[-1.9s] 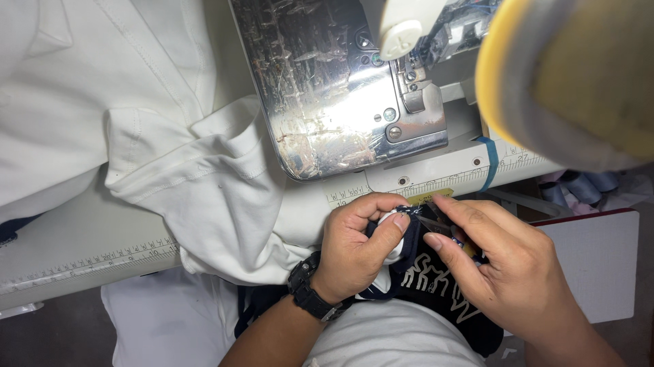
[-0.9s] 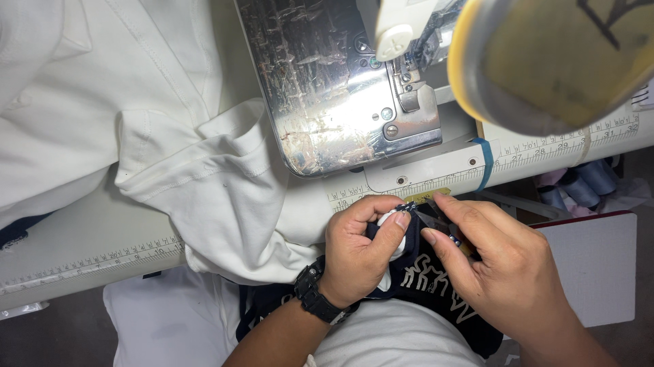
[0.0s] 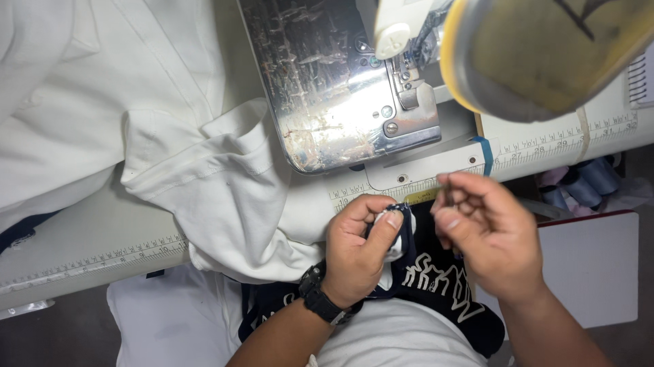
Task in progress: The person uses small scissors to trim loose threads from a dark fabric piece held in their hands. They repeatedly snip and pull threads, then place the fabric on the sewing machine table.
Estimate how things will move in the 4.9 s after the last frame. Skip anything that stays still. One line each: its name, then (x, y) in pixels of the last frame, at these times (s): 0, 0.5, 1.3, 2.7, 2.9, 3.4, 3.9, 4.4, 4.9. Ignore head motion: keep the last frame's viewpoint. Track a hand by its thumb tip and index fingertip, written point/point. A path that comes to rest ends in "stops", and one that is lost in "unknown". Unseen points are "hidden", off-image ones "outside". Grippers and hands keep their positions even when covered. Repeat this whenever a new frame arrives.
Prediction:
small dark thread snips: (450, 204) (445, 230) (448, 228) (451, 246) (452, 248) (452, 249) (450, 248) (456, 232) (463, 223)
navy and white fabric piece: (398, 230) (399, 234) (398, 235) (402, 241) stops
left hand: (395, 215)/(396, 210) (401, 220)/(401, 217) (408, 232)/(410, 224) (406, 233)/(410, 228) (407, 235)/(411, 232) (404, 236)/(407, 233) (405, 237)/(408, 234) (408, 240)/(403, 235) (408, 244)/(405, 234)
right hand: (441, 216)/(445, 178) (427, 235)/(432, 201) (435, 232)/(433, 234) (431, 249)/(426, 222) (432, 251)/(426, 227) (426, 248)/(419, 230) (427, 248)/(422, 228) (419, 229)/(422, 237) (440, 225)/(432, 194)

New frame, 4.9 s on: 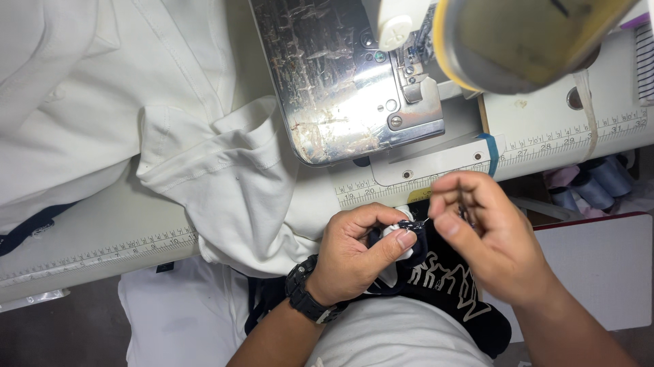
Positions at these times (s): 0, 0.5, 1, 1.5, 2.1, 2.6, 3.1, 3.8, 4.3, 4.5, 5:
small dark thread snips: (465, 216) (451, 242) (451, 238) (451, 246) (450, 244) (469, 244) (462, 242) (452, 240) (453, 242) (454, 242) (442, 228)
right hand: (442, 218)/(434, 188) (433, 248)/(435, 207) (433, 245)/(434, 201) (427, 248)/(430, 208) (428, 246)/(429, 206) (430, 239)/(432, 238) (487, 189)/(483, 198) (435, 245)/(434, 207) (434, 246)/(433, 208) (434, 246)/(434, 208) (422, 240)/(420, 209)

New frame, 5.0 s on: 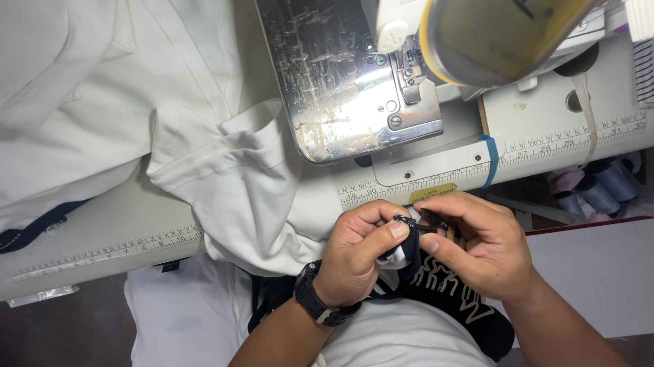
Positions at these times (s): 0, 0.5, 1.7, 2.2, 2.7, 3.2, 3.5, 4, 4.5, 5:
small dark thread snips: (442, 227) (448, 239) (440, 228) (471, 232) (466, 206) (453, 234) (447, 238) (438, 243) (452, 240) (462, 261)
left hand: (404, 225)/(409, 227) (397, 224)/(401, 228) (402, 226)/(407, 226) (406, 231)/(407, 228) (404, 232)/(405, 229) (402, 239)/(378, 213) (399, 226)/(401, 224) (400, 236)/(382, 254) (404, 241)/(401, 258) (404, 227)/(403, 246)
right hand: (423, 239)/(421, 208) (428, 246)/(427, 209) (425, 240)/(422, 205) (433, 233)/(437, 214) (448, 192)/(446, 195) (419, 229)/(421, 235) (426, 232)/(418, 237) (427, 240)/(425, 247) (425, 239)/(427, 248) (467, 274)/(436, 238)

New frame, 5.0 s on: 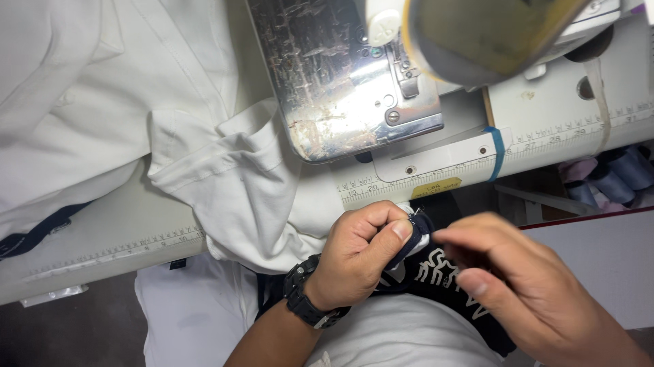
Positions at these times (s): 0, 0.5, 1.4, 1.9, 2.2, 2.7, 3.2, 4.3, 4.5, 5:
small dark thread snips: (465, 260) (464, 256) (473, 247) (464, 261) (462, 257) (458, 233) (463, 232) (454, 261) (454, 262) (446, 255)
navy and white fabric piece: (413, 236) (421, 234) (424, 237) (426, 238) (418, 235) (415, 251) (401, 248) (410, 250) (411, 251) (415, 245)
left hand: (405, 224)/(404, 244) (414, 233)/(415, 243) (417, 237)/(414, 251) (424, 238)/(419, 253) (410, 231)/(405, 250) (410, 235)/(395, 258) (404, 247)/(406, 253) (415, 249)/(414, 248) (417, 251)/(418, 251) (419, 250)/(417, 255)
right hand: (469, 274)/(437, 236) (452, 261)/(441, 259) (438, 243)/(446, 254) (442, 240)/(443, 254) (455, 240)/(445, 249) (429, 247)/(440, 253) (425, 246)/(431, 246) (458, 276)/(443, 256) (459, 276)/(442, 259) (454, 258)/(443, 261)

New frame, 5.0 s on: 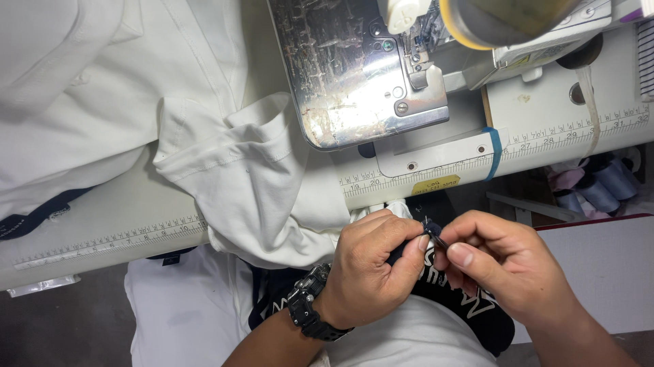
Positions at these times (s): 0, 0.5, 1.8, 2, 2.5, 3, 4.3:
small dark thread snips: (446, 248) (457, 255) (459, 244) (460, 245) (466, 213) (461, 209) (473, 215)
navy and white fabric piece: (418, 233) (423, 232) (422, 217) (422, 217) (413, 227) stops
left hand: (422, 238)/(421, 243) (425, 238)/(424, 240) (419, 224)/(421, 226) (420, 225)/(423, 226) (407, 228)/(406, 237) (404, 223)/(400, 237) (403, 216)/(405, 230)
right hand: (454, 250)/(443, 254) (439, 244)/(441, 250) (437, 227)/(443, 245) (437, 225)/(439, 247) (422, 227)/(429, 232) (424, 224)/(419, 231) (437, 214)/(425, 208)

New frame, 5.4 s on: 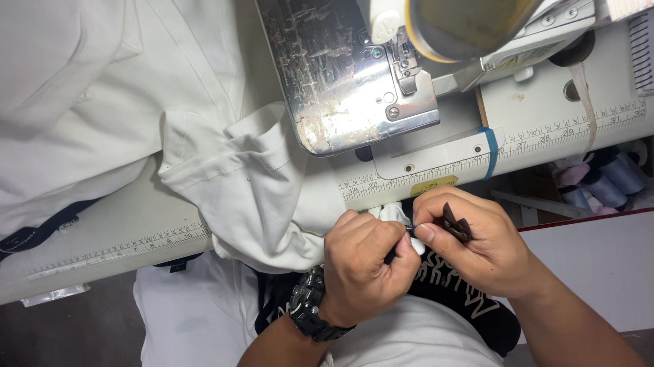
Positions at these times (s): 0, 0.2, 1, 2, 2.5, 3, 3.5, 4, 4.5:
small dark thread snips: (456, 225) (454, 212) (453, 207) (481, 248) (461, 244) (473, 238) (473, 248) (463, 242) (463, 236)
navy and white fabric piece: (407, 230) (405, 237) (405, 238) (414, 233) (409, 234) (413, 239) (414, 239) (410, 254) (411, 252)
left hand: (398, 235)/(397, 249) (405, 234)/(403, 240) (410, 240)/(406, 245) (420, 245)/(423, 235) (408, 239)/(409, 238) (412, 243)/(419, 238) (411, 241)/(411, 242) (414, 250)/(414, 259) (410, 245)/(412, 254)
right hand: (423, 228)/(424, 232) (424, 224)/(422, 228) (426, 221)/(423, 227) (431, 241)/(440, 232) (426, 240)/(423, 235) (431, 241)/(429, 239) (427, 243)/(430, 242) (425, 250)/(427, 260) (426, 249)/(426, 256)

